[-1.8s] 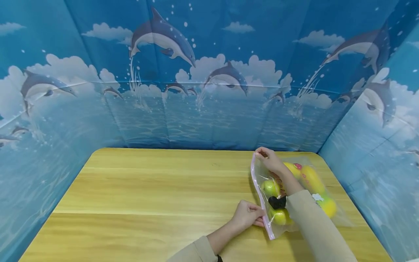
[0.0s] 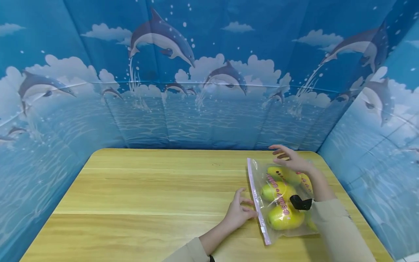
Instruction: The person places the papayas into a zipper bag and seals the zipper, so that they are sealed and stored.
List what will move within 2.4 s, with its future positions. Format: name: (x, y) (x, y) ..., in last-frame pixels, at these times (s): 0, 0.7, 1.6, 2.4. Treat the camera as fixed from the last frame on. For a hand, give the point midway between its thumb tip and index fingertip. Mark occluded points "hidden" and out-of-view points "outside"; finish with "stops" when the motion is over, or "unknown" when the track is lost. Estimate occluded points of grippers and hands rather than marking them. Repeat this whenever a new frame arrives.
clear zipper bag of papayas: (293, 199) (293, 199) (278, 198) hidden
left hand: (259, 201) (258, 190) (242, 189) unknown
right hand: (278, 154) (329, 172) (313, 186) unknown

